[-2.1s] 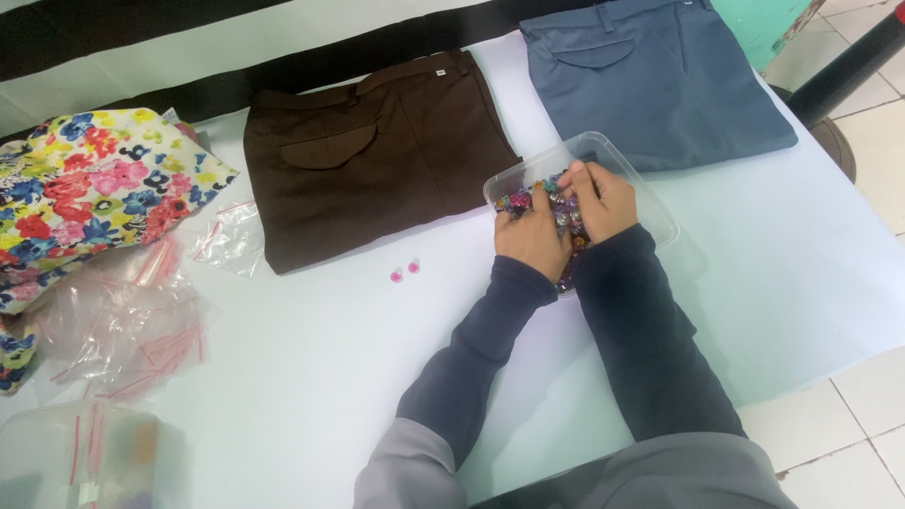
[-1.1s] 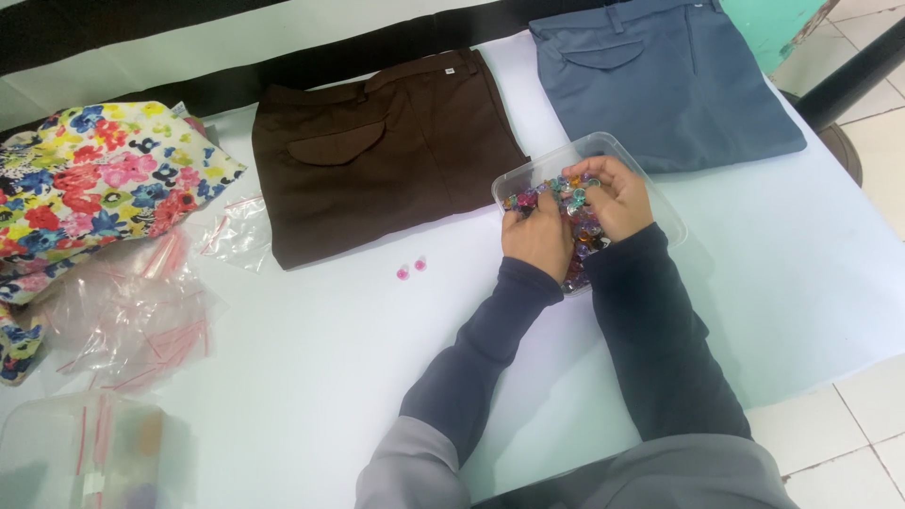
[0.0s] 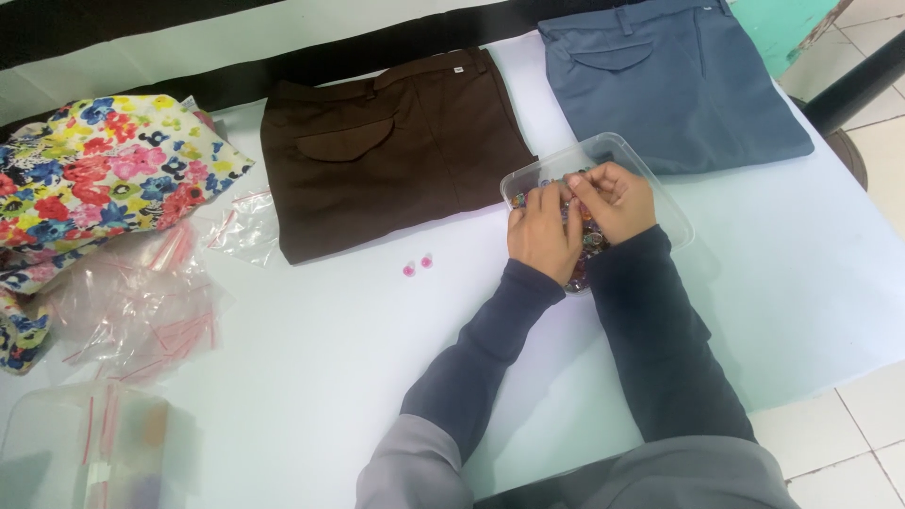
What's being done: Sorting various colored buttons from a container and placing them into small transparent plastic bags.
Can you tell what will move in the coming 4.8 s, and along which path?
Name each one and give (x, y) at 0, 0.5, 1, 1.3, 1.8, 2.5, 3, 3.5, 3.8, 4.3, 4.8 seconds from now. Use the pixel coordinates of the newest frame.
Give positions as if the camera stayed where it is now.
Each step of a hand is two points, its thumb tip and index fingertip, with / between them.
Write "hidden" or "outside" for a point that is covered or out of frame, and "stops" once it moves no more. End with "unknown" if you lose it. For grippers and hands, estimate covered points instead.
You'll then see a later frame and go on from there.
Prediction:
pink button: hidden (553, 205) (489, 252) (444, 298) (385, 281) stops
left hand: (578, 203)/(566, 203) (553, 203)/(550, 196) (490, 248)/(489, 247) (450, 298)/(442, 295) (393, 281)/(393, 274) (393, 284)/(390, 273) (393, 286)/(388, 269) (390, 288)/(383, 266) (374, 289)/(365, 269) (482, 307)/(486, 290) (592, 262)/(580, 213)
right hand: (571, 178)/(577, 186) (564, 190)/(554, 191) (501, 246)/(495, 228) (454, 290)/(451, 264) (435, 283)/(437, 251) (435, 271)/(432, 264) (434, 272)/(432, 263) (434, 274)/(432, 250) (439, 283)/(436, 257) (580, 192)/(582, 185) (576, 191)/(585, 200)

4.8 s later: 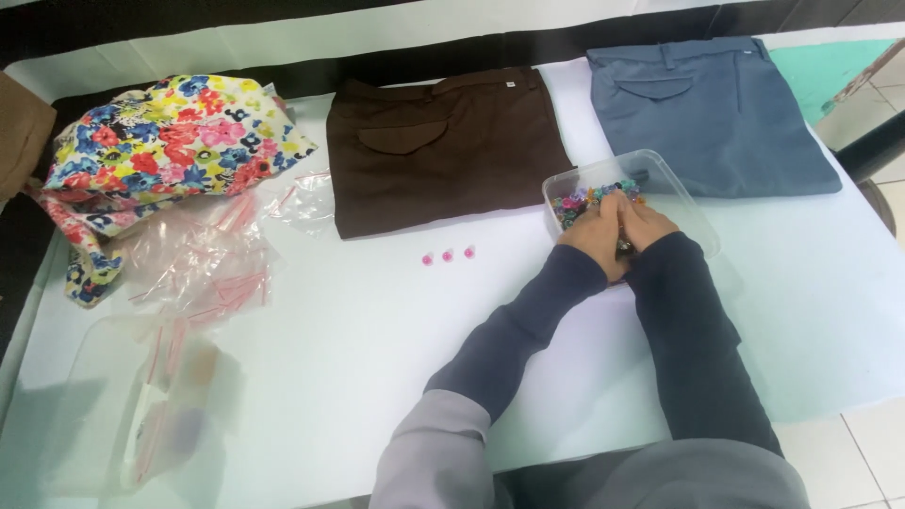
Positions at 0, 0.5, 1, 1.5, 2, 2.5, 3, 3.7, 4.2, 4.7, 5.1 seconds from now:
pink button: hidden hidden hidden hidden hidden hidden hidden (611, 208) (596, 210) (435, 259) (409, 257)
left hand: (626, 265)/(619, 217) (611, 263)/(594, 218) (602, 234)/(596, 236) (594, 233)/(593, 235) (590, 222)/(591, 195) (605, 229)/(599, 195) (617, 231)/(609, 223) (614, 219)/(611, 205) (597, 214)/(599, 202) (443, 263)/(436, 259) (411, 267)/(408, 258)
right hand: (616, 197)/(622, 210) (592, 196)/(603, 201) (593, 204)/(602, 214) (597, 203)/(619, 228) (629, 195)/(622, 193) (628, 216)/(618, 194) (629, 225)/(620, 191) (623, 208)/(627, 172) (598, 205)/(599, 201) (469, 263)/(467, 245) (466, 268)/(461, 237)

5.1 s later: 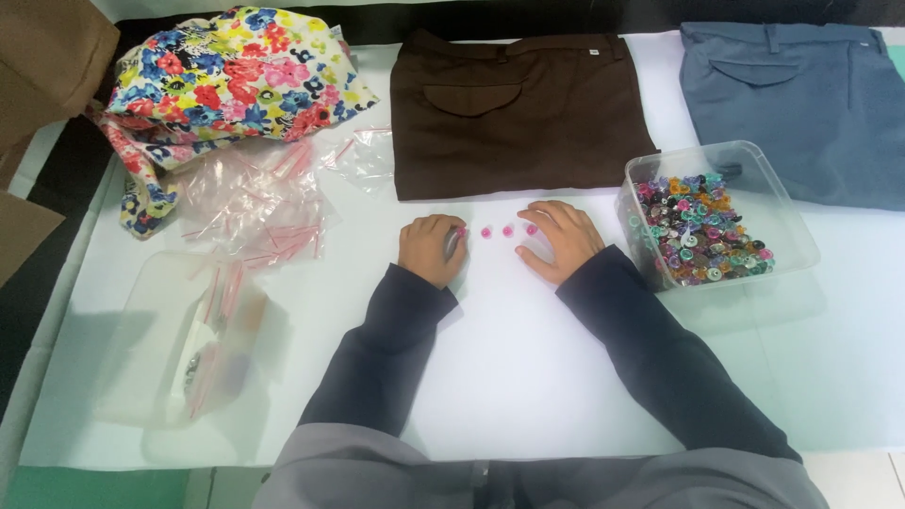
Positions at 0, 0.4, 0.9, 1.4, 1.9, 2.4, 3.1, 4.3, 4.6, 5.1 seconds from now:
left hand: (462, 241)/(460, 231) (462, 240)/(461, 229) (467, 239)/(459, 216) (711, 283)/(721, 243) (710, 270)/(681, 227) (675, 248)/(668, 234) (709, 229)/(698, 212) (720, 218)/(710, 209) (714, 212)/(716, 199) (712, 214)/(720, 203)
right hand: (520, 249)/(520, 216) (526, 247)/(531, 221) (538, 237)/(545, 209) (768, 189)/(753, 185) (695, 206)/(688, 214) (695, 206)/(685, 210) (728, 202)/(709, 203) (728, 189)/(712, 212) (731, 198)/(729, 193) (726, 200)/(721, 198)

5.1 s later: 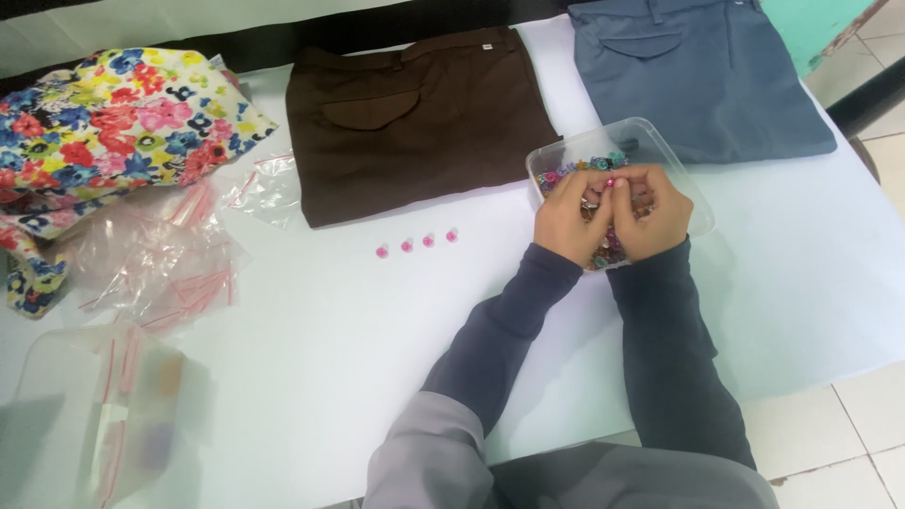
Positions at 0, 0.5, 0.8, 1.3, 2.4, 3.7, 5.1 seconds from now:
pink button: (611, 182) (540, 222) (476, 245) (475, 222) (477, 231) hidden hidden
left hand: (609, 193)/(612, 181) (548, 227)/(540, 217) (476, 251)/(476, 246) (395, 255)/(383, 241) (388, 253)/(382, 249) (414, 252)/(410, 243) (411, 252)/(408, 244)
right hand: (620, 176)/(615, 175) (542, 221)/(540, 217) (476, 248)/(476, 241) (471, 223)/(469, 219) (474, 238)/(469, 228) (453, 246)/(451, 236) (425, 248)/(427, 234)

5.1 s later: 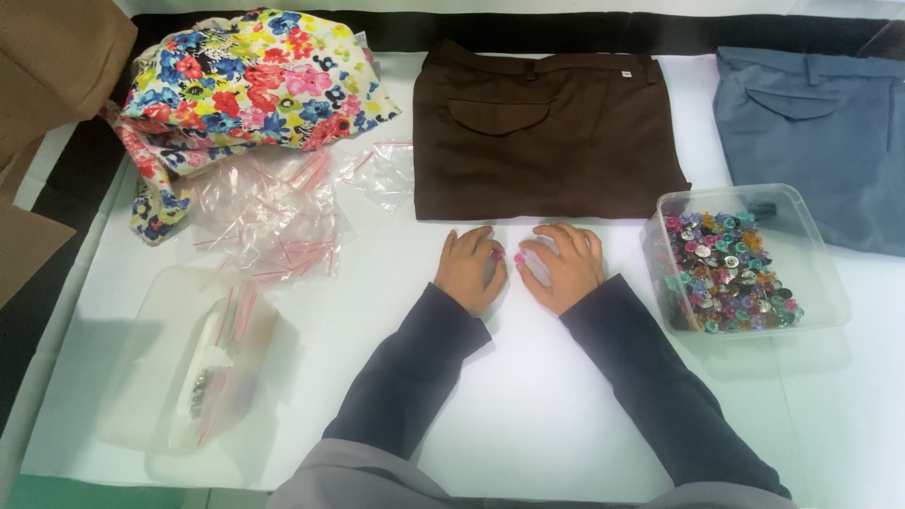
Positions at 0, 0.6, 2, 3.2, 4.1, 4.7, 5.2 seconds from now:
clear plastic tub of buttons: (747, 260) (747, 260) (747, 260) (747, 260) (747, 260) (812, 288) (775, 275)
left hand: (502, 264)/(499, 254) (501, 266)/(496, 254) (497, 268)/(487, 248) (475, 263)/(469, 256) (554, 293)/(551, 261) (736, 276)/(746, 260) (728, 289)/(719, 254)
right hand: (519, 264)/(523, 250) (546, 263)/(550, 255) (539, 265)/(543, 245) (572, 264)/(573, 256) (603, 240)/(622, 218) (689, 344)/(680, 333) (736, 279)/(734, 237)

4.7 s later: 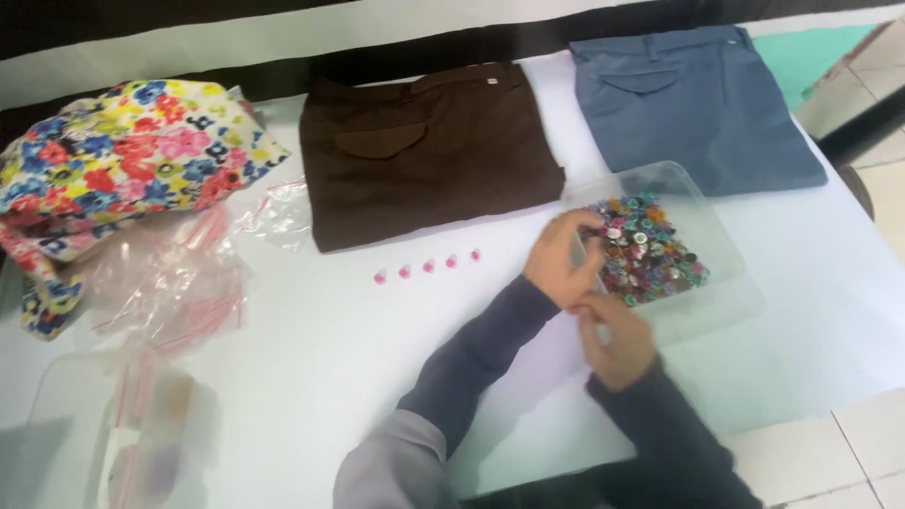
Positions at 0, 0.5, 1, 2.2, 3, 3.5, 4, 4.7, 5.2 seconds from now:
pink button: hidden hidden hidden (635, 223) (641, 220) (639, 211) (639, 212) (469, 290) (455, 290)
left hand: (595, 241)/(599, 226) (616, 253)/(602, 223) (594, 234)/(588, 234) (629, 229)/(622, 220) (641, 224)/(647, 216) (639, 209)/(640, 203) (638, 217)/(641, 206) (466, 295)/(466, 288) (452, 296)/(450, 291)
right hand: (583, 311)/(573, 303) (616, 242)/(606, 206) (614, 253)/(607, 221) (645, 227)/(636, 217) (642, 218)/(632, 219) (638, 217)/(641, 209) (643, 212)/(639, 205) (473, 292)/(472, 286) (457, 295)/(461, 289)

